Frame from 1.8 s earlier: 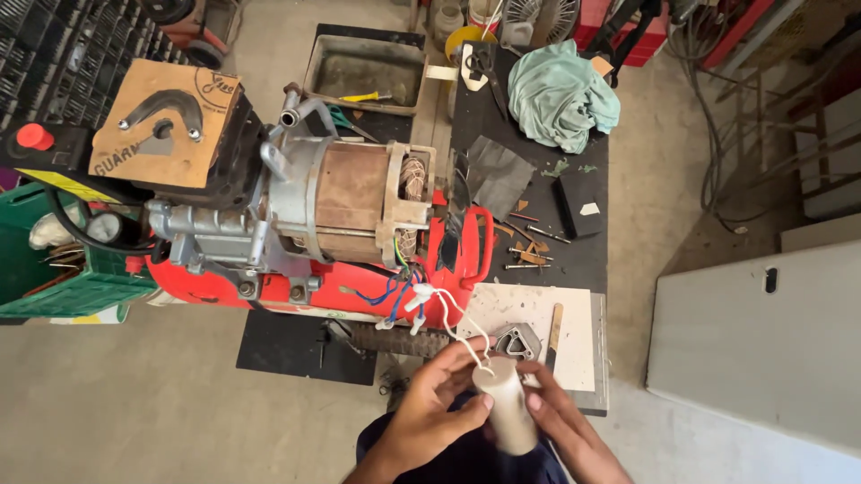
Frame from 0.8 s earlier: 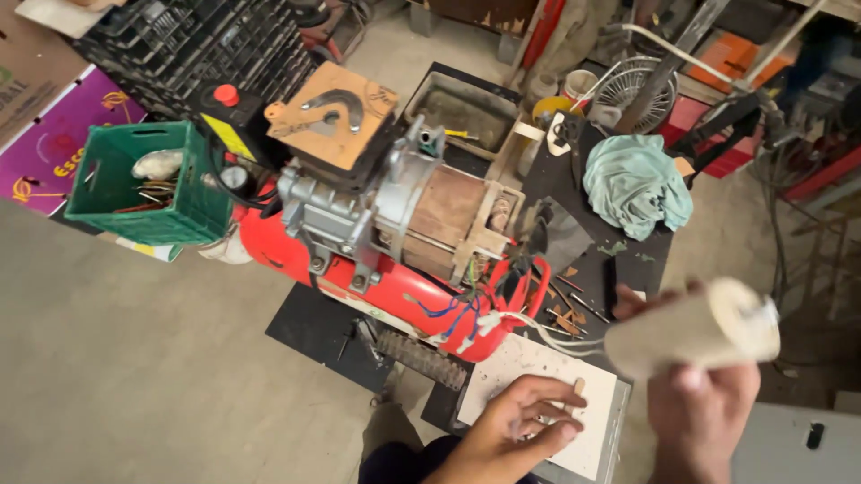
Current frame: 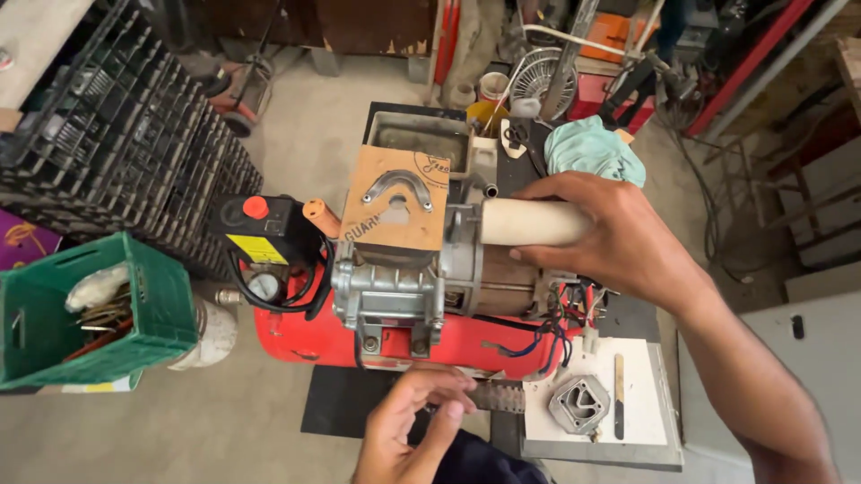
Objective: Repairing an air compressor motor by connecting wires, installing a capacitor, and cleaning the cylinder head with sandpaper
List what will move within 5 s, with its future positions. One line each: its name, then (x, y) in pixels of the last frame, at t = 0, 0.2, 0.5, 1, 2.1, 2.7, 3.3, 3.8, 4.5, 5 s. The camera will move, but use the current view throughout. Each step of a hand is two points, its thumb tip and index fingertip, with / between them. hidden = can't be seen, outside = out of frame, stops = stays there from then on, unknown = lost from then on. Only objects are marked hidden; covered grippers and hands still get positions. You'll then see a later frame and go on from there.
white cylindrical capacitor: (535, 222) (527, 224) (527, 229) stops
left hand: (456, 403)/(467, 391) (418, 398)/(426, 382) (353, 336)/(352, 325) (355, 276)/(343, 261) (361, 276)/(349, 260) (361, 275)/(351, 260) (363, 278)/(354, 263) stops
right hand: (521, 257)/(522, 203) (508, 257)/(513, 205) (506, 260)/(515, 210) (508, 263)/(504, 207) (502, 261)/(508, 212) (493, 251)/(504, 219) (497, 207)/(488, 218) (510, 247)/(491, 223) (521, 231)/(505, 219) (527, 229)/(509, 208)

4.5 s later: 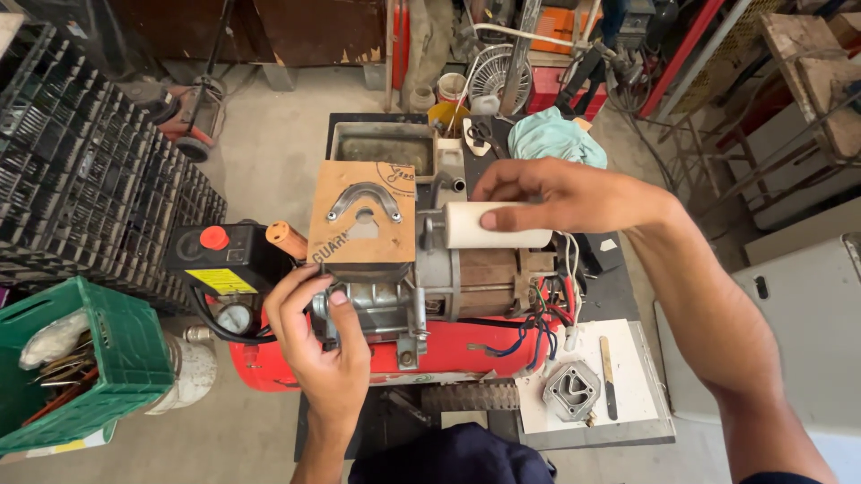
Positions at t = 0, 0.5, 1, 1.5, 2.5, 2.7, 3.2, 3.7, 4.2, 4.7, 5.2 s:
wire bundle with white connectors: (554, 335) (554, 335) (554, 335) (554, 335) (560, 333) (564, 334) (579, 328) (582, 318) (577, 316) stops
left hand: (332, 295)/(326, 281) (331, 295)/(326, 281) (330, 296)/(326, 281) (330, 296)/(326, 281) (566, 375)/(567, 364) (568, 366)/(562, 346) (581, 296)/(562, 279) (578, 280)/(575, 271) (568, 273)/(558, 289) (571, 267)/(564, 267) (570, 264)/(566, 260)
right hand: (492, 224)/(475, 214) (498, 221)/(478, 202) (509, 225)/(488, 192) (538, 198)/(509, 165) (576, 317)/(562, 333) (576, 316)/(570, 329) (576, 346)/(572, 330) (564, 255)/(553, 253) (585, 257)/(556, 258) (564, 246)/(557, 237) (580, 251)/(554, 255)

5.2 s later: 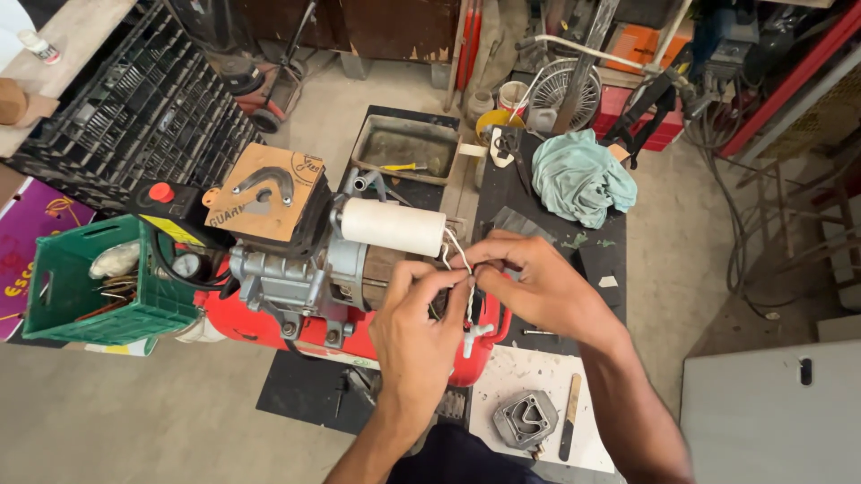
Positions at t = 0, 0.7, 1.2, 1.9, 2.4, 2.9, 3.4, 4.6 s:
wire bundle with white connectors: (472, 331) (464, 337) (442, 348) stops
left hand: (469, 281)/(462, 276) (450, 284)/(449, 281) (428, 306)/(428, 290) (353, 334)/(364, 321) (357, 336)/(367, 324) (365, 333)/(372, 320) (369, 328)/(378, 317) (376, 334)/(385, 323)
right hand: (479, 270)/(453, 269) (463, 259)/(461, 259) (469, 208)/(461, 204) (414, 266)/(420, 197) (392, 272)/(396, 197) (392, 264)/(388, 176) (384, 257)/(377, 199) (380, 263)/(389, 196)

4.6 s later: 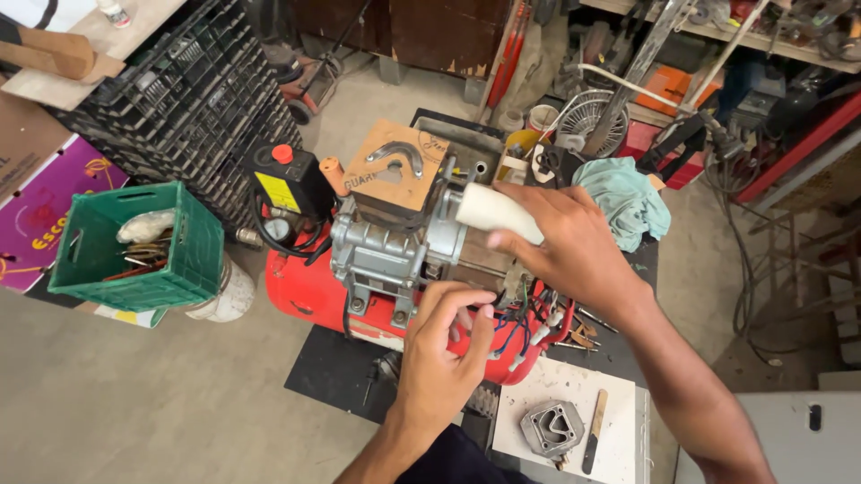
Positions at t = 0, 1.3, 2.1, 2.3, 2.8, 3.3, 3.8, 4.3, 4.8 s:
white cylindrical capacitor: (500, 215) (658, 311) (562, 289) (557, 295) (566, 297) stops
wire bundle with white connectors: (535, 333) (535, 333) (535, 333) (535, 333) (535, 333) (534, 339) (536, 342) (548, 339) (556, 331)
left hand: (485, 311)/(493, 301) (504, 324)/(502, 308) (454, 343)/(462, 337) (457, 347)/(470, 338) (483, 340)/(482, 322) (492, 354)/(489, 344) (505, 353)/(498, 347) (533, 352)/(534, 343) (551, 343)/(555, 326)
right hand: (489, 245)/(499, 185) (651, 303)/(622, 299) (545, 300)/(573, 265) (549, 297)/(561, 275) (609, 314)/(600, 300) (548, 352)/(551, 338) (560, 357)/(558, 350) (560, 347)/(557, 348) (558, 339)/(554, 338)

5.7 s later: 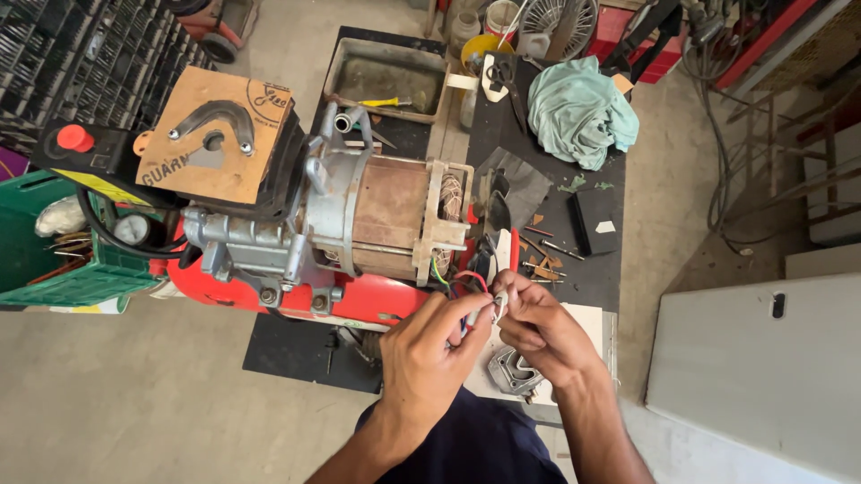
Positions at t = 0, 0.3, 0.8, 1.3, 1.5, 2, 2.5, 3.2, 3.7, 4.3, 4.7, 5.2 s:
wire bundle with white connectors: (490, 302) (489, 301) (488, 305) (488, 308) (489, 307) (490, 304) (472, 319) (464, 323) (447, 325) stops
left hand: (487, 303)/(487, 301) (484, 305)/(490, 296) (483, 310)/(477, 316) (486, 311)/(479, 327) (489, 311)/(485, 327) (494, 315)/(489, 329) (472, 324)/(452, 314) (473, 339)/(468, 330) (433, 329)/(455, 317) (412, 320)/(448, 340) (450, 347)/(443, 336) (449, 337)/(452, 339)
right hand: (504, 300)/(501, 292) (508, 294)/(501, 294) (497, 319)/(501, 302) (499, 309)/(504, 305) (499, 306)/(505, 304) (498, 304)/(503, 288) (492, 341)/(492, 317) (499, 343)/(486, 324) (512, 343)/(512, 333) (466, 342)/(468, 327) (468, 337)/(470, 332) (469, 331)/(476, 338)

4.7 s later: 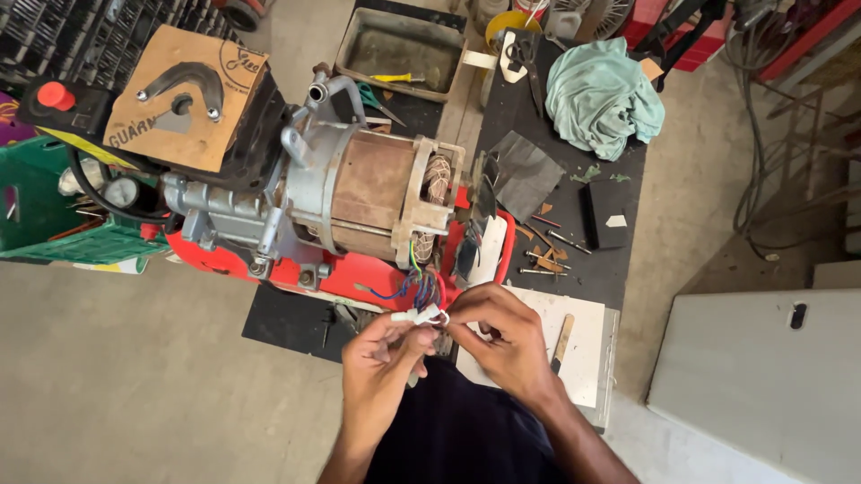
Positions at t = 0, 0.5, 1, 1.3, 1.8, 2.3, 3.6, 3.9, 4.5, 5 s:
wire bundle with white connectors: (425, 313) (424, 313) (420, 314) (420, 314) (419, 314) (427, 309) (400, 303) (382, 310) (377, 317) (445, 327)
left hand: (427, 333)/(423, 321) (427, 323)/(432, 325) (430, 317)/(436, 317) (432, 316)/(436, 318) (432, 314)/(435, 320) (406, 322)/(409, 314) (395, 319)/(402, 325) (382, 324)/(386, 336) (378, 330)/(385, 341) (378, 352)/(378, 379)
right hand: (444, 325)/(447, 320) (446, 320)/(451, 327) (443, 326)/(450, 323) (444, 328)/(452, 325) (442, 328)/(449, 325) (452, 322)/(453, 315) (456, 352)/(457, 347) (528, 366)/(524, 366) (561, 293)/(556, 296) (476, 328)/(476, 324)

